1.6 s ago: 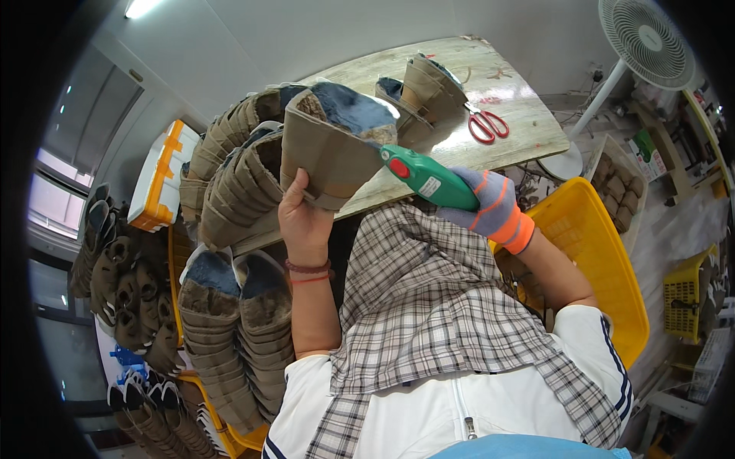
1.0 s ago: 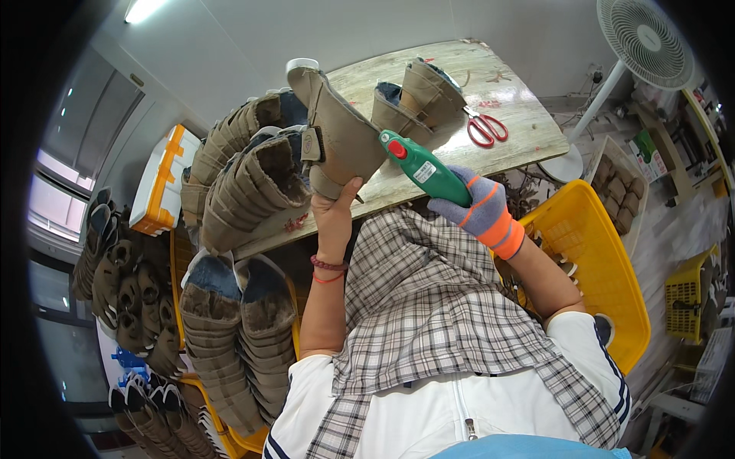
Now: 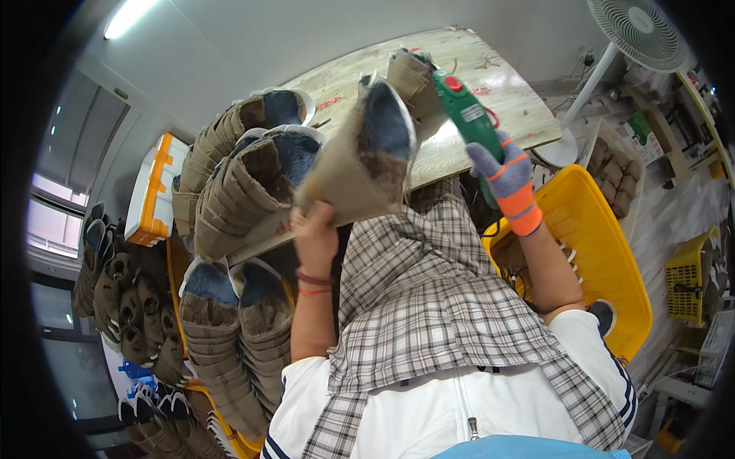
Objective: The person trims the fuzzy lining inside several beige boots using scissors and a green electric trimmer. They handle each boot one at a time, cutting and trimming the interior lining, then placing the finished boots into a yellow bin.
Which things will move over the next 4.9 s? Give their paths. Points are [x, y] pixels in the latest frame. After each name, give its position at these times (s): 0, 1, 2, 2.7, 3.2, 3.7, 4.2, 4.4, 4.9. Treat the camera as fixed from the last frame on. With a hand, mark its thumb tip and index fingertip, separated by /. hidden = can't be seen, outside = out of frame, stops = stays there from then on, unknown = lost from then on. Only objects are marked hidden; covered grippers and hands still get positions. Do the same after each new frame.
green electric trimmer: [469, 116] [421, 260] [441, 252] [441, 252] [447, 249] [488, 158] [478, 150] [457, 154] [442, 168]
beige fur-lined boot: [362, 161] [369, 260] [372, 271] [372, 272] [330, 248] [344, 65] stops
beige fur-lined boot: [383, 118] [383, 118] [383, 118] [383, 118] [383, 118] [383, 118] [355, 125] [325, 141] [325, 158]
left hand: [326, 200]/[329, 182] [312, 280]/[328, 275] [312, 289]/[326, 286] [314, 289]/[325, 287] [267, 274]/[271, 263] [343, 125]/[337, 127] [330, 131]/[334, 122] [271, 149]/[284, 133] [266, 166]/[284, 150]
right hand: [469, 149]/[475, 138] [439, 276]/[435, 243] [476, 171]/[478, 161] [476, 145]/[482, 126] [477, 265]/[468, 240] [497, 186]/[507, 158] [480, 174]/[496, 152] [463, 180]/[478, 151] [458, 194]/[469, 158]

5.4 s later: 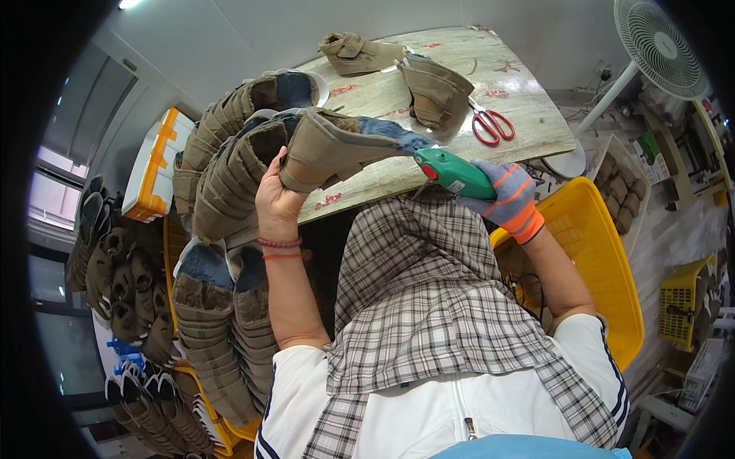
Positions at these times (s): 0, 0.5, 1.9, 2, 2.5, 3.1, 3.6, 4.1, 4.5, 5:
green electric trimmer: [452, 173] [447, 172] [442, 131] [446, 129] [501, 113] [509, 139] [468, 138] [436, 142] [441, 139] [460, 122]
beige fur-lined boot: [335, 149] [344, 145] [361, 98] [368, 97] [377, 64] [354, 43] stops
beige fur-lined boot: [435, 93] [435, 93] [435, 93] [435, 93] [435, 93] [435, 82] [367, 80] [345, 106] [362, 93] [390, 98]
beige fur-lined boot: hidden hidden hidden hidden hidden hidden [411, 64] [451, 84] stops
left hand: [281, 151]/[299, 136] [287, 151]/[305, 132] [389, 170]/[388, 152] [391, 173]/[394, 156] [374, 119]/[356, 99] [423, 101]/[423, 100] [366, 113]/[358, 101] [339, 135]/[329, 121] [368, 146]/[365, 139] [394, 171]/[391, 164]
right hand: [464, 200]/[478, 165] [455, 198]/[473, 163] [440, 162]/[454, 145] [444, 158]/[454, 147] [496, 133]/[493, 134] [506, 157]/[505, 162] [466, 163]/[473, 160] [435, 169]/[454, 148] [438, 166]/[454, 151] [460, 145]/[461, 149]

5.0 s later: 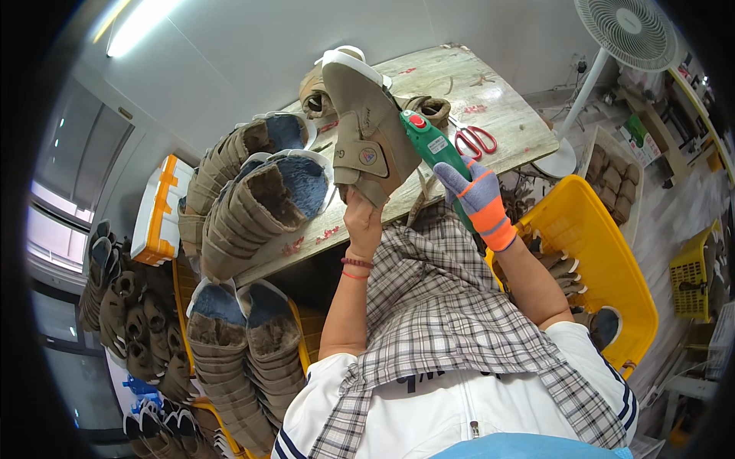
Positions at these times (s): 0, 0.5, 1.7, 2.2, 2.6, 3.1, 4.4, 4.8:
green electric trimmer: [434, 146] [472, 135] [444, 195] [427, 185] [452, 160] [504, 153] [444, 192] [438, 192]
beige fur-lined boot: [370, 132] [373, 165] [351, 179] [341, 158] [348, 97] [483, 78] stops
beige fur-lined boot: [427, 111] [427, 111] [427, 111] [427, 111] [427, 111] [403, 116] [343, 183] [352, 180]
left hand: [383, 200]/[380, 194] [336, 192]/[341, 172] [299, 179]/[317, 170] [295, 180]/[304, 160] [324, 133]/[315, 113] [446, 127]/[434, 122] [297, 177]/[299, 175] [307, 172]/[321, 160]
right hand: [438, 167]/[442, 170] [471, 160]/[477, 154] [454, 219]/[466, 186] [430, 214]/[443, 175] [448, 187]/[461, 164] [499, 173]/[503, 167] [455, 216]/[466, 179] [447, 215]/[457, 178]

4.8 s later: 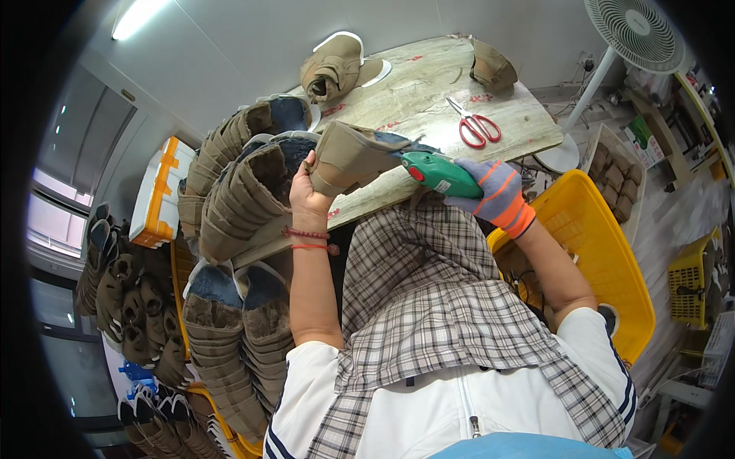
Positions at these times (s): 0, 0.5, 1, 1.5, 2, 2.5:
green electric trimmer: [441, 176] [420, 158] [411, 145] [424, 131] [486, 109] [501, 105]
beige fur-lined boot: [356, 157] [342, 128] [339, 118] [364, 114] [357, 140] [407, 222]
left hand: [309, 153]/[324, 141] [309, 153]/[316, 132] [358, 161]/[352, 147] [389, 174]/[387, 161] [353, 167]/[353, 163] [373, 231]/[383, 218]
right hand: [450, 199]/[461, 162] [427, 187]/[437, 154] [414, 173]/[430, 148] [426, 150]/[435, 151] [480, 122]/[500, 121] [499, 115]/[513, 106]

